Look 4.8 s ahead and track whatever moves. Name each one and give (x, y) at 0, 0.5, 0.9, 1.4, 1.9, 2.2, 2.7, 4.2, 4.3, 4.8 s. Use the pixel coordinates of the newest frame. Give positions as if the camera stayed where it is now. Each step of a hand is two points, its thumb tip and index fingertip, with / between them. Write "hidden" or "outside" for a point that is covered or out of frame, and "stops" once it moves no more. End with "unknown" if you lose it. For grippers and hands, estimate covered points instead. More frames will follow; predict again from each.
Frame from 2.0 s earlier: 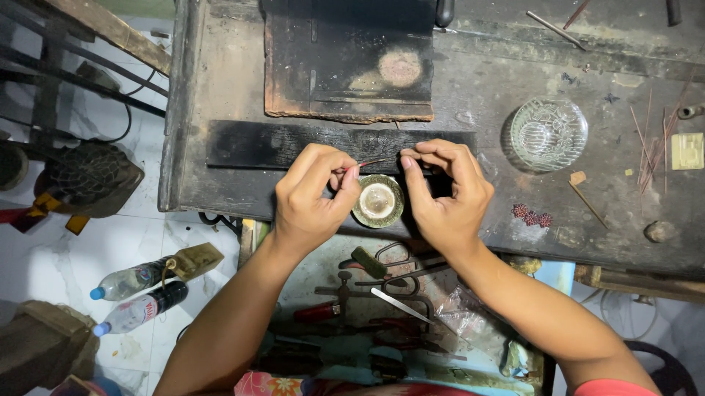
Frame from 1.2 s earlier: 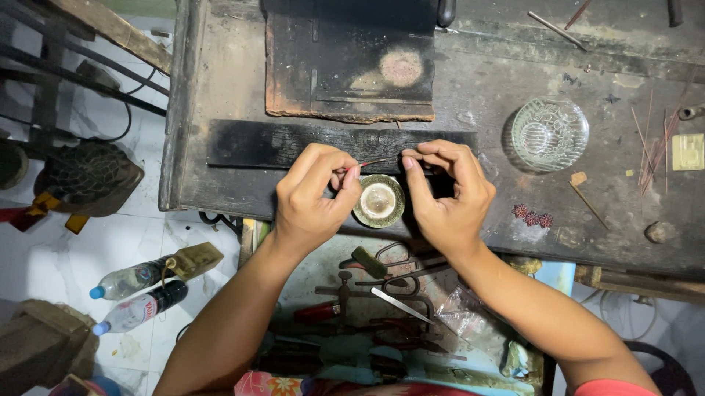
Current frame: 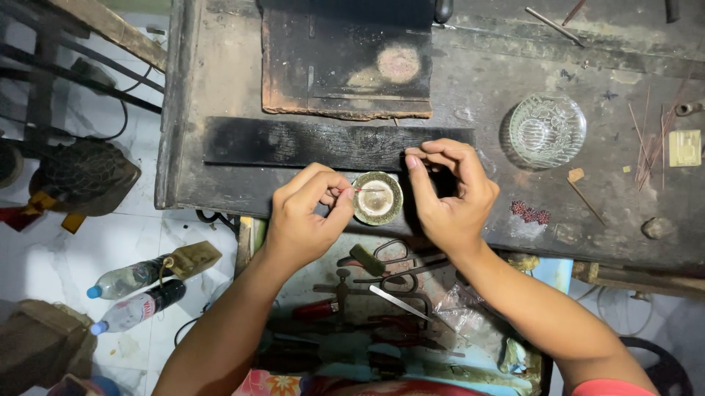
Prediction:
thin metal pick with red handle: (366, 190) (366, 194) (366, 198) (366, 196) (349, 188) hidden hidden hidden hidden hidden
left hand: (346, 188)/(349, 195) (351, 191)/(352, 197) (353, 193)/(353, 200) (351, 192)/(352, 199) (335, 188)/(338, 189) (349, 206)/(349, 212) (395, 225)/(383, 210) (385, 227)/(374, 211) (385, 227)/(373, 210) (395, 229)/(381, 211)
right hand: (412, 153)/(425, 149) (413, 152)/(424, 151) (412, 153)/(424, 151) (412, 154)/(425, 150) (415, 153)/(428, 149) (428, 155)/(447, 149) (473, 159)/(500, 156) (464, 158)/(490, 158) stops

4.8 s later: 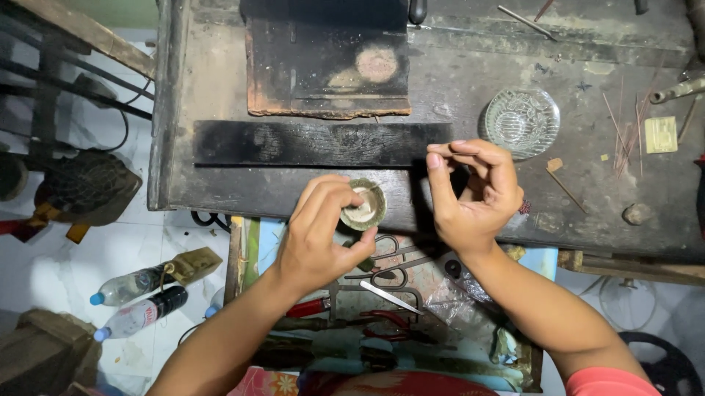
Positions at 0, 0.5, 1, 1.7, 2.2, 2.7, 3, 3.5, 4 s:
thin metal pick with red handle: hidden hidden (333, 199) (337, 186) (337, 183) (342, 184) (343, 185) (341, 153) (341, 153)
left hand: (375, 222)/(360, 204) (371, 222)/(352, 200) (326, 192)/(344, 194) (325, 185)/(332, 185) (326, 183)/(331, 183) (328, 184)/(335, 184) (328, 186)/(333, 185) (327, 156)/(334, 153) (328, 155)/(336, 152)
right hand: (431, 150)/(454, 149) (433, 153)/(455, 150) (408, 173)/(418, 163) (401, 174)/(411, 167) (405, 168)/(418, 164) (408, 163)/(422, 160) (409, 159)/(422, 155) (395, 146)/(407, 141) (392, 144)/(404, 143)

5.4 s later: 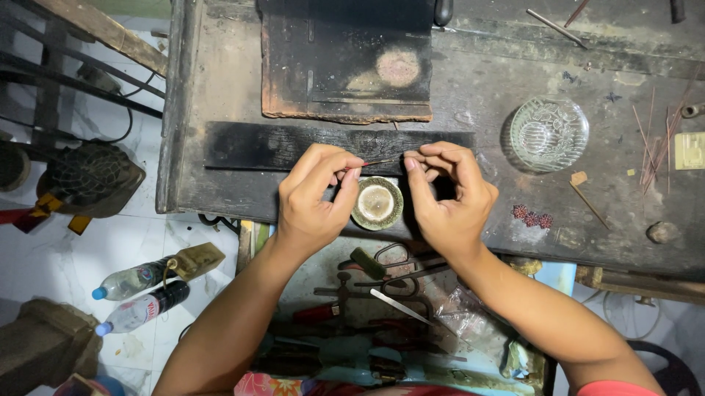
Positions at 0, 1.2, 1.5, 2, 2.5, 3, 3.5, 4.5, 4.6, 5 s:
thin metal pick with red handle: (370, 163) (370, 163) (370, 163) (370, 164) (364, 163) (362, 193) (363, 193) (364, 164) stops
left hand: (351, 164)/(361, 162) (351, 165)/(361, 164) (351, 164)/(360, 165) (351, 165)/(361, 164) (347, 164)/(356, 164) (349, 190)/(354, 194) (350, 190)/(356, 194) (348, 164)/(358, 165) stops

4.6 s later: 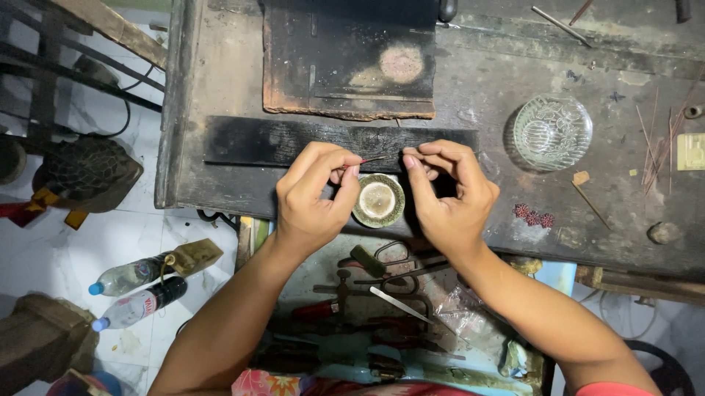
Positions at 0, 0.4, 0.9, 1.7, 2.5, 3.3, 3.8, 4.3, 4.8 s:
thin metal pick with red handle: (367, 161) (367, 161) (366, 162) (359, 195) (364, 190) (360, 176) (363, 188) (366, 192) (355, 157)
left hand: (349, 161)/(359, 162) (349, 161)/(359, 161) (349, 162)/(359, 162) (347, 191)/(351, 194) (350, 188)/(356, 189) (346, 176)/(353, 179) (348, 186)/(355, 189) (351, 189)/(358, 191) (335, 160)/(344, 159)

